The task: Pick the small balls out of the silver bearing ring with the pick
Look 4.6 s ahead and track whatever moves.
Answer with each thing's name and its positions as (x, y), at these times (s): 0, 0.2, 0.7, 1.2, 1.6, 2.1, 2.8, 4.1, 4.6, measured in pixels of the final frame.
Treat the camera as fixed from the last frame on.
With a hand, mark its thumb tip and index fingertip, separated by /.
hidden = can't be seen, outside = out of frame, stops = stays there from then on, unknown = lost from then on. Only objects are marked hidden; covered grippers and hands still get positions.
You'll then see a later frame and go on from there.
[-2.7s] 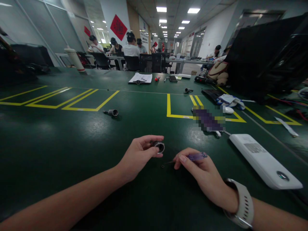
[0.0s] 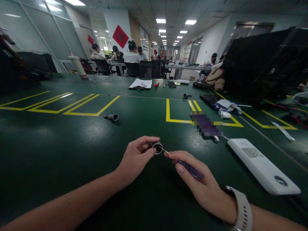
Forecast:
silver bearing ring on dark shaft: (157, 148) (157, 149) (157, 150) (154, 143) (149, 140) stops
purple-handled pick: (181, 163) (180, 166) (176, 171) (173, 157) (170, 149) (167, 152) (172, 151) (171, 144) (170, 148)
left hand: (158, 149)/(160, 140) (158, 149)/(161, 141) (155, 148)/(162, 142) (154, 144)/(158, 135) (150, 139)/(151, 133) (150, 141)/(151, 133) (151, 141)/(150, 134) (149, 140)/(148, 133) (149, 139)/(148, 134)
right hand: (177, 167)/(167, 157) (176, 172)/(166, 160) (173, 179)/(162, 164) (172, 163)/(163, 156) (165, 150)/(157, 149) (164, 154)/(157, 150) (167, 151)/(160, 153) (171, 141)/(165, 141) (166, 148)/(159, 145)

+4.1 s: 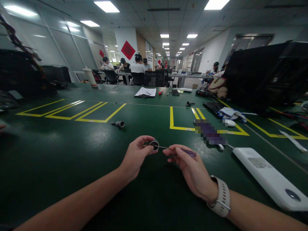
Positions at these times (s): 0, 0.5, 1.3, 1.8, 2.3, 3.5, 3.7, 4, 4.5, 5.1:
silver bearing ring on dark shaft: (154, 146) (155, 146) (154, 148) (155, 148) (154, 148) (157, 143) (159, 147) (163, 158) (164, 164) (161, 153)
purple-handled pick: (176, 151) (175, 154) (170, 163) (170, 164) (170, 163) (179, 147) (180, 148) (185, 151) (188, 155) (197, 146)
left hand: (155, 146)/(154, 140) (155, 146)/(153, 141) (156, 146)/(154, 144) (156, 147)/(155, 145) (155, 147)/(155, 145) (159, 150)/(159, 137) (159, 154)/(161, 143) (160, 163)/(167, 152) (159, 166)/(169, 159) (161, 160)/(164, 148)
right hand: (176, 148)/(170, 148) (171, 155)/(164, 152) (166, 166)/(158, 158) (166, 167)/(158, 160) (167, 167)/(159, 160) (175, 145)/(169, 144) (174, 145)/(170, 149) (177, 145)/(176, 158) (181, 147)/(183, 161) (193, 140)/(188, 148)

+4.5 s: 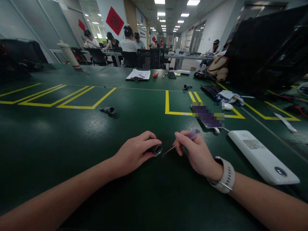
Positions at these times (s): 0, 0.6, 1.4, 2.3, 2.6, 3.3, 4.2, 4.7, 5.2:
silver bearing ring on dark shaft: (157, 150) (154, 139) (151, 136) (151, 137) (153, 141) (153, 145) (151, 141) (152, 140) (152, 139)
purple-handled pick: (182, 141) (193, 132) (197, 159) (188, 145) (185, 143) (182, 144) (177, 154) (177, 146) (177, 148)
small metal ball: (163, 156) (163, 156) (172, 166) (162, 147) (160, 145) hidden hidden hidden hidden
left hand: (152, 153)/(163, 145) (154, 147)/(157, 134) (154, 145)/(154, 131) (154, 143)/(155, 131) (157, 147)/(157, 133) (156, 144)/(160, 136) (154, 144)/(153, 133) stops
right hand: (175, 133)/(177, 147) (190, 125)/(183, 134) (188, 148)/(191, 166) (188, 136)/(185, 146) (186, 135)/(184, 145) (177, 139)/(174, 149) (168, 152)/(163, 160) (172, 140)/(166, 148) (172, 146)/(163, 149)

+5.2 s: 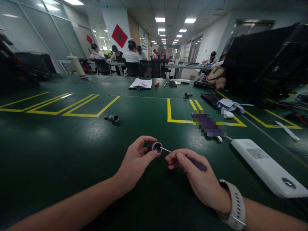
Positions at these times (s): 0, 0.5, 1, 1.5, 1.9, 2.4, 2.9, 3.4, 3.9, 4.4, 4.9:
silver bearing ring on dark shaft: (157, 148) (157, 148) (156, 147) (156, 149) (156, 150) (156, 149) (158, 151) (157, 150) (160, 155) (154, 146) (152, 143)
purple-handled pick: (182, 157) (184, 159) (182, 160) (180, 165) (176, 171) (179, 168) (185, 162) (185, 162) (189, 158) (182, 159) (175, 152)
left hand: (160, 151)/(158, 142) (159, 152)/(157, 142) (159, 150)/(157, 141) (158, 149)/(157, 142) (158, 148)/(159, 142) (158, 152)/(159, 142) (158, 158)/(163, 147) (158, 157)/(161, 144) (162, 162)/(164, 148) (158, 153)/(156, 138) (154, 146)/(153, 135)
right hand: (177, 155)/(169, 158) (176, 155)/(168, 160) (174, 158)/(166, 160) (173, 165)/(164, 167) (169, 173)/(160, 171) (171, 167)/(165, 172) (174, 158)/(171, 167) (176, 158)/(176, 169) (180, 152)/(181, 164) (173, 153)/(173, 166) (166, 149)/(168, 162)

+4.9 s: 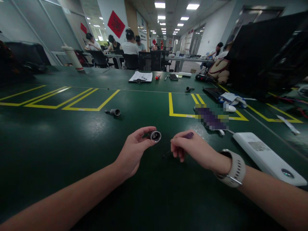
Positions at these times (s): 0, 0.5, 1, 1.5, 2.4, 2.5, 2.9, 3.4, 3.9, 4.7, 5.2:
silver bearing ring on dark shaft: (155, 136) (153, 134) (153, 137) (152, 140) (152, 129) (151, 124) (145, 120) (148, 127) stops
purple-handled pick: (179, 145) (181, 140) (176, 153) (175, 158) (178, 130) (177, 123) (166, 125) (164, 130) (166, 128) (167, 129) (165, 126)
small metal ball: (164, 157) (155, 139) hidden hidden hidden hidden hidden hidden hidden hidden hidden
left hand: (158, 140)/(156, 129) (154, 137)/(153, 127) (156, 138)/(154, 129) (157, 136)/(154, 133) (154, 134)/(157, 123) (154, 130)/(154, 122) (153, 124)/(149, 121) (152, 126)/(150, 128) (151, 126)/(150, 128) (152, 128)/(151, 129) (153, 128)/(151, 130)
right hand: (170, 143)/(172, 155) (178, 135)/(173, 141) (169, 153)/(162, 154) (168, 159)/(160, 160) (171, 128)/(168, 132) (170, 120)/(169, 125) (162, 125)/(159, 127) (160, 129)/(156, 132) (162, 125)/(157, 129) (163, 126)/(157, 130) (166, 123)/(163, 127)

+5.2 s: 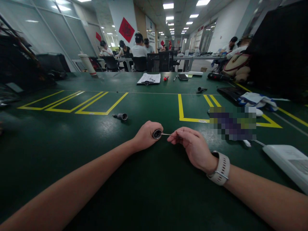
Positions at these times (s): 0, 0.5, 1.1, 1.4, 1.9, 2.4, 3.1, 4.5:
purple-handled pick: (176, 135) (179, 138) (184, 138) (184, 140) (177, 142) (179, 137) (179, 137) (178, 141)
right hand: (177, 131)/(173, 136) (181, 130)/(179, 139) (182, 129)/(179, 140) (179, 134)/(175, 144) (173, 137)/(167, 145) (176, 131)/(171, 141) (177, 131)/(172, 141) (171, 136)/(165, 145)

